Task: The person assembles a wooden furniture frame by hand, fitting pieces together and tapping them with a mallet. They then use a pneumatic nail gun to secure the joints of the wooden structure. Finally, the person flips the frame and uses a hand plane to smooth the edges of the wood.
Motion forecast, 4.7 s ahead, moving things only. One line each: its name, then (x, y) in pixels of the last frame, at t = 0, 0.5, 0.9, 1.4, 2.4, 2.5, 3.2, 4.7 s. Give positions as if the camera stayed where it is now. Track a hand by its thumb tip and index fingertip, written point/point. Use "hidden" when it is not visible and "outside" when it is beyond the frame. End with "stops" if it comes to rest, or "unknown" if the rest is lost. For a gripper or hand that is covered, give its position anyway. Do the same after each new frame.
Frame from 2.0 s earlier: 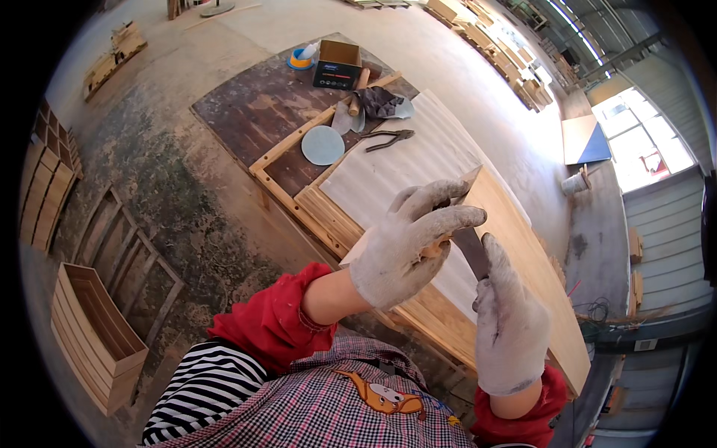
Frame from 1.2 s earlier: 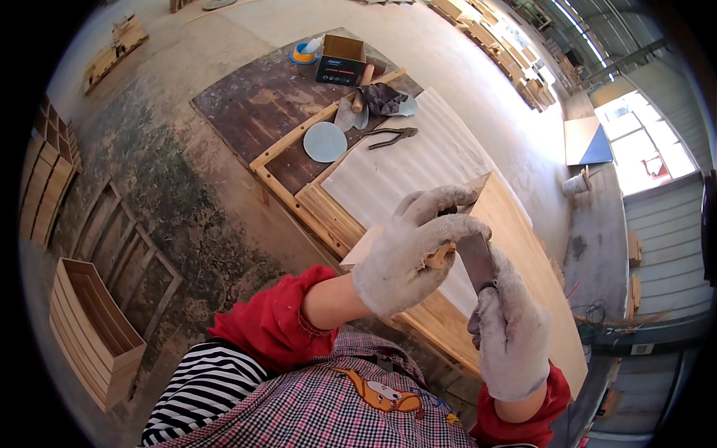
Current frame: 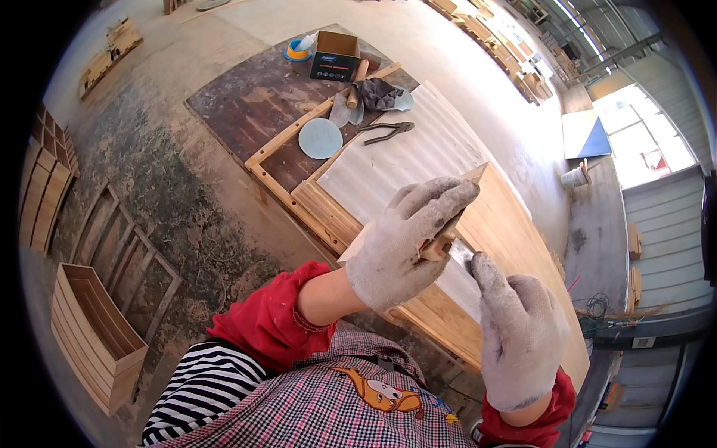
rectangular wooden box frame: (493, 255) (494, 252) (494, 249) (495, 249) (492, 247) (492, 246) (488, 244) (525, 337)
putty knife with wooden handle: (467, 261) (464, 260) (458, 256) (463, 258) (455, 252) (453, 249) (447, 235) hidden
small lump of tan wood putty: (438, 246) (436, 248) (433, 250) (437, 248) (437, 246) (435, 245) hidden (497, 368)
left hand: (447, 252)/(468, 188) (444, 257)/(473, 191) (445, 254)/(473, 193) (451, 254)/(476, 192) (444, 244)/(475, 204) (437, 242)/(474, 203) (433, 239)/(472, 201) (506, 360)/(508, 341)
right hand: (491, 308)/(482, 263) (491, 304)/(478, 262) (493, 301)/(473, 257) (497, 303)/(480, 257) (499, 299)/(475, 255) (499, 298)/(478, 254) (495, 294)/(471, 249) (505, 358)/(507, 358)

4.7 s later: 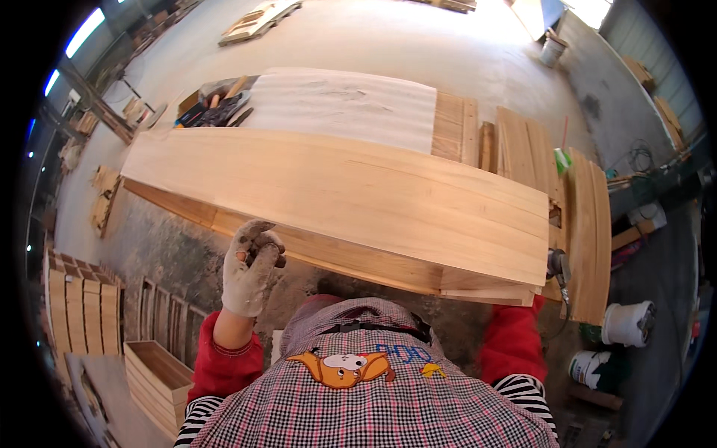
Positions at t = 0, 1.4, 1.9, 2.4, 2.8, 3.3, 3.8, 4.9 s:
rectangular wooden box frame: (342, 211) (334, 153) (337, 162) (339, 165) (336, 164) (369, 162) (382, 172) (374, 160)
dark mallet with wooden handle: hidden (526, 246) (526, 246) (526, 246) (526, 246) (526, 246) (526, 246) (515, 192)
left hand: (271, 247)/(267, 221) (226, 162)/(220, 158) (221, 171)/(215, 167) (220, 169)/(215, 162) (222, 169)/(215, 162) (358, 244)/(371, 224) (360, 246)/(361, 233) (357, 246)/(358, 233)
right hand: (504, 269)/(512, 268) (463, 220)/(467, 220) (460, 231)/(467, 236) (462, 229)/(471, 234) (459, 233)/(472, 236) (483, 271)/(482, 269) (469, 288)/(467, 283) (499, 235)/(503, 231)

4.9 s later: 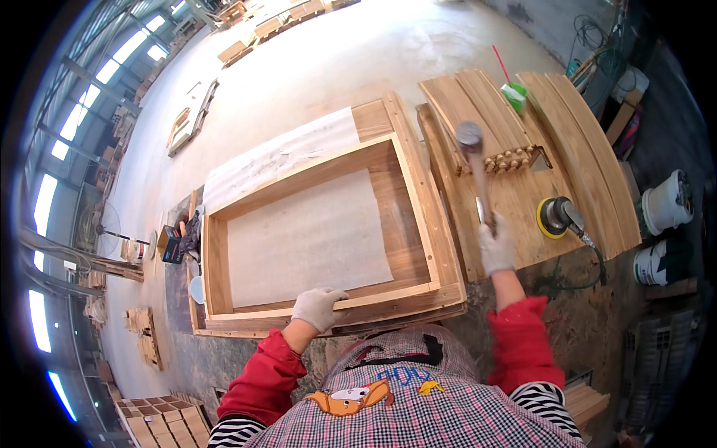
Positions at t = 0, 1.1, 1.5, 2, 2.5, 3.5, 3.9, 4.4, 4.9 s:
rectangular wooden box frame: (314, 233) (317, 236) (312, 241) (298, 250) (263, 265) (279, 193) (310, 230) (312, 236) (324, 237)
dark mallet with wooden handle: (477, 170) (504, 224) stops
left hand: (348, 310)/(344, 298) (346, 313)/(344, 300) (346, 312)/(344, 298) (358, 311)/(354, 297) (192, 239)/(201, 213) (298, 268)/(301, 280) (328, 302)/(326, 305) (337, 313)/(341, 296) (345, 312)/(345, 298)
right hand: (483, 225)/(488, 216) (520, 268)/(530, 250) (456, 222)/(463, 208) (430, 199)/(431, 188) (445, 285)/(452, 275) (416, 327)/(416, 313) (421, 331)/(422, 320) (438, 326)/(439, 316) (461, 312)/(458, 307)

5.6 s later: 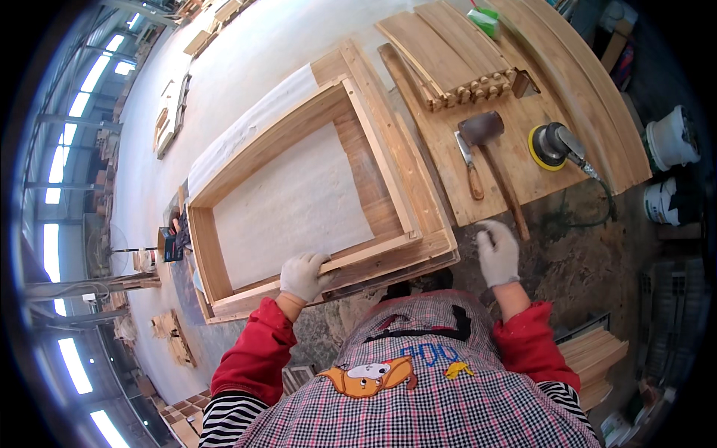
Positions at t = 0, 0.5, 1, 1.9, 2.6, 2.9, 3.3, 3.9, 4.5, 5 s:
rectangular wooden box frame: (297, 199) (304, 195) (312, 195) (314, 191) (313, 193) (311, 190) (302, 191) (304, 187) (311, 190) (311, 194)
dark mallet with wooden handle: (493, 160) (493, 160) (493, 160) (493, 160) (493, 160) (493, 160) (477, 122) (389, 104) (495, 148) (500, 149)
left hand: (336, 272)/(326, 262) (366, 264)/(364, 241) (402, 249)/(396, 228) (410, 246)/(391, 222) (413, 245)/(408, 216) stops
right hand: (483, 237)/(482, 226) (508, 204)/(516, 181) (504, 204)/(514, 181) (506, 204)/(515, 182) (506, 203)/(516, 181) (506, 203)/(517, 181) (480, 183)/(488, 173) (407, 147)/(412, 136) (517, 197)/(524, 176) (517, 198)/(522, 171)

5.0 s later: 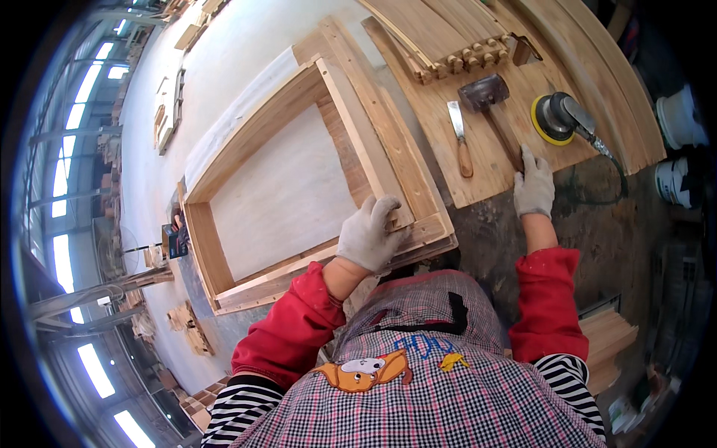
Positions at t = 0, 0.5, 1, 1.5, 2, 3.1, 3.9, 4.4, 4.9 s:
rectangular wooden box frame: (291, 186) (214, 222) (178, 290) (197, 278) (189, 252) (201, 205) (215, 182) (220, 187) (228, 186)
small lump of tan wood putty: hidden hidden (167, 321) (138, 270) hidden hidden (231, 286) hidden hidden
left hand: (405, 231)/(393, 204) (294, 301)/(260, 247) (209, 369)/(189, 298) (179, 339)/(186, 264) (182, 277)/(174, 258) (231, 246)/(193, 225) (253, 271)/(210, 243) (239, 279)/(208, 237) (245, 277)/(214, 237)
right hand: (520, 175)/(525, 146) (521, 168)/(530, 142) (246, 221)/(190, 166) (246, 256)/(257, 227) (290, 222)/(287, 201) (310, 147)/(305, 146) (348, 179)/(338, 158) (336, 189)/(335, 179) (340, 188)/(341, 172)

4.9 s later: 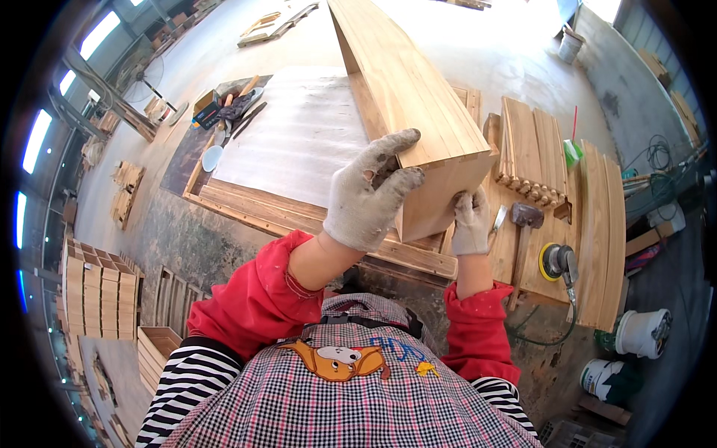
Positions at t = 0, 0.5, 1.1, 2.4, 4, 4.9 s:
rectangular wooden box frame: (409, 123) (407, 124) (400, 121) (367, 114) stops
left hand: (417, 176)/(407, 137) (413, 175)/(409, 139) (417, 178)/(405, 138) (429, 293)/(434, 288) (655, 322)/(653, 318) (643, 276)/(639, 276)
right hand: (463, 189)/(456, 183) (463, 191)/(456, 182) (460, 192)/(453, 183) (422, 413)/(417, 411) (617, 369)/(614, 371) (634, 283)/(632, 285)

